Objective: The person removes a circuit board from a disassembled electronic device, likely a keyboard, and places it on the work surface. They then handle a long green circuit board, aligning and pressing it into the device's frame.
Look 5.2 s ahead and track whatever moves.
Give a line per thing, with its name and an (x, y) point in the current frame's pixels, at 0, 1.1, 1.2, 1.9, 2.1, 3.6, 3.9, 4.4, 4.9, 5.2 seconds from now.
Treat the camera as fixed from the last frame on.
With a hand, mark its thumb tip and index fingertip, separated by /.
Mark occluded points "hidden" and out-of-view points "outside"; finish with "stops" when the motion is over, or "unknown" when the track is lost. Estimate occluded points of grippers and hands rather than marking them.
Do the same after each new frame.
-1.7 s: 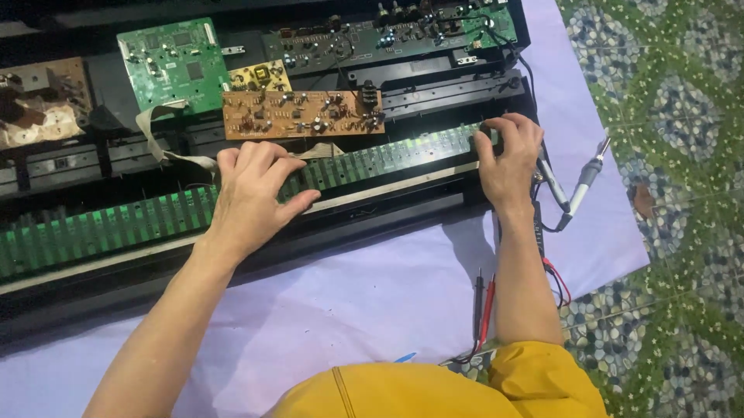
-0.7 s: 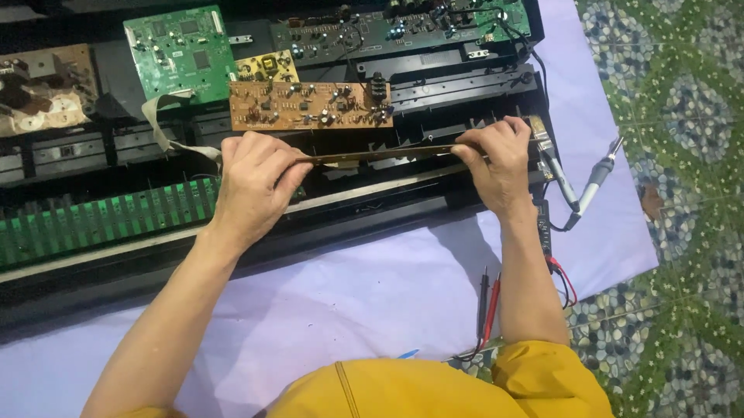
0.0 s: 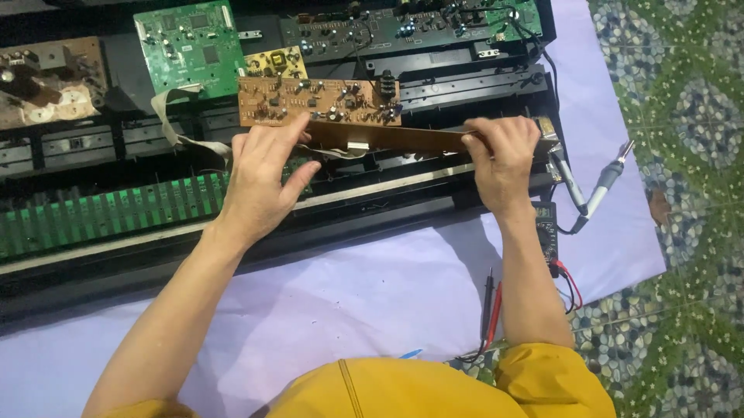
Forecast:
long green key-contact circuit board with brown underside: (414, 139) (421, 131) (423, 131) (431, 139) (433, 137) (423, 152) stops
left hand: (318, 163)/(307, 117) (325, 169)/(322, 132) (324, 170)/(322, 131) (317, 167)/(302, 140) (316, 176)/(309, 137) (326, 180)/(315, 157) (327, 184)/(315, 156) (268, 174)/(256, 149) (285, 206)/(274, 166) (285, 208)/(278, 166)
right hand: (464, 133)/(466, 127) (450, 132)/(456, 114) (427, 142)/(427, 134) (443, 133)/(438, 139) (450, 134)/(440, 146) (406, 165)/(420, 149) (403, 167)/(419, 142) (403, 169)/(415, 140) (403, 170)/(411, 144) (404, 172)/(409, 145)

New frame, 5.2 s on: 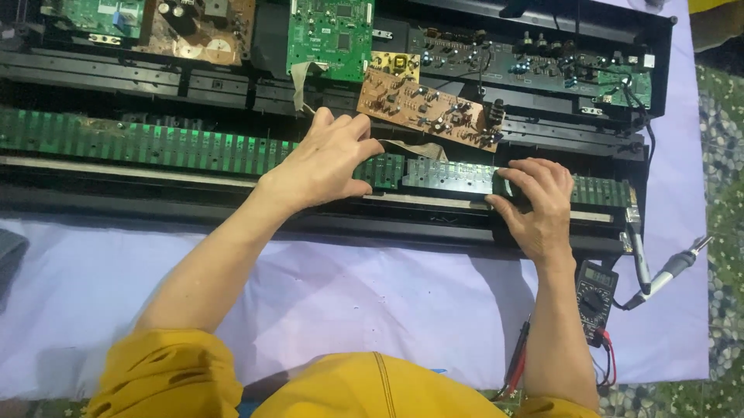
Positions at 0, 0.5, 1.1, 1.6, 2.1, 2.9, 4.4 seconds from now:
left hand: (364, 195)/(372, 156) (368, 195)/(376, 152) (405, 189)/(405, 154) (405, 188)/(405, 156) (405, 185)/(408, 158) (403, 193)/(406, 157) (407, 187)/(411, 161)
right hand: (485, 196)/(498, 172) (492, 195)/(497, 175) (501, 194)/(498, 180) (496, 195)/(497, 181) stops

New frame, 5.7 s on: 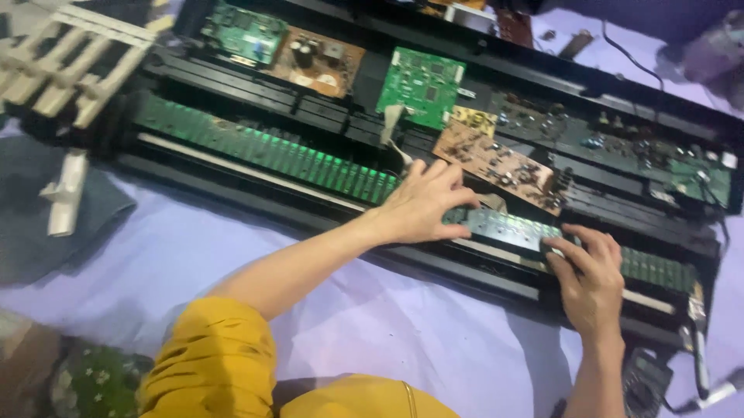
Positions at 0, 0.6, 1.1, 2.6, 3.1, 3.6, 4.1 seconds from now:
left hand: (468, 235)/(473, 206) (447, 239)/(459, 195) (451, 235)/(460, 198) (458, 239)/(470, 203) stops
right hand: (552, 251)/(547, 243) (553, 254)/(547, 243) (550, 256)/(546, 244) (544, 253)/(541, 245) (543, 253)/(540, 245) (544, 252)/(541, 243) (534, 254)/(540, 242)

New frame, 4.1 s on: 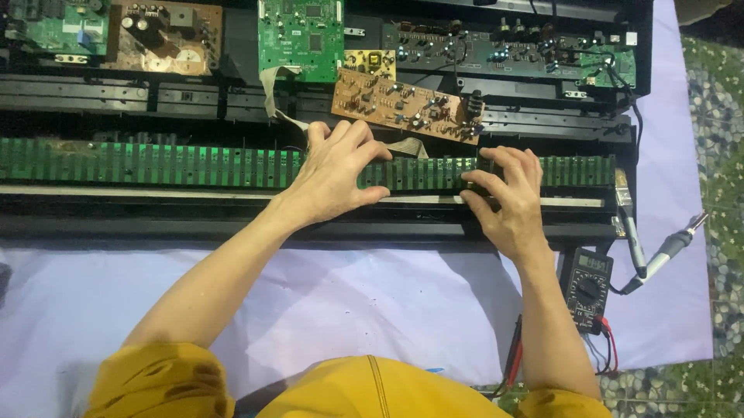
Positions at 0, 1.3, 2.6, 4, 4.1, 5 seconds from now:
right hand: (461, 191)/(463, 177) (440, 199)/(436, 177) (443, 196)/(438, 177) stops

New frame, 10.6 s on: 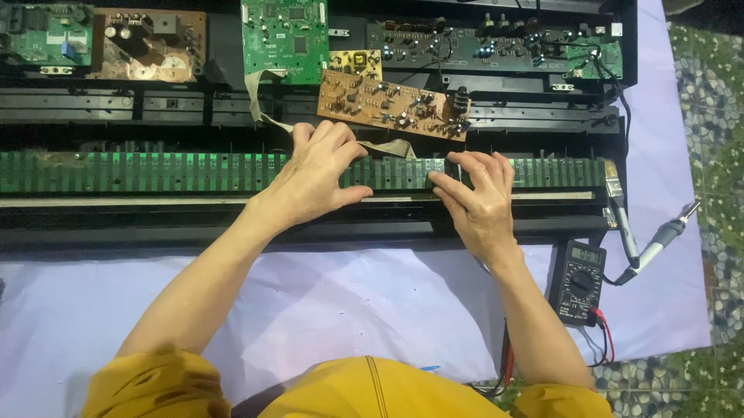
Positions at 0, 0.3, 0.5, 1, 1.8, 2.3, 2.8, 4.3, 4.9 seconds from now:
long green key-contact circuit board with brown underside: (488, 174) (488, 173) (489, 173) (489, 173) (485, 173) (474, 179) stops
left hand: (368, 195)/(360, 159) (367, 198)/(360, 157) (360, 198)/(360, 152) (361, 203)/(358, 186) (220, 198)/(206, 166) (224, 192)/(220, 167) (219, 192)/(203, 157) (154, 191)/(132, 154) (211, 195)/(184, 154)
right hand: (436, 186)/(432, 176) (435, 188)/(432, 174) (439, 186)/(442, 171) (451, 182)/(445, 176) (436, 187)/(440, 173) (338, 192)/(331, 157) (336, 190)/(333, 161) (340, 189)/(343, 160) (334, 192)/(335, 163)

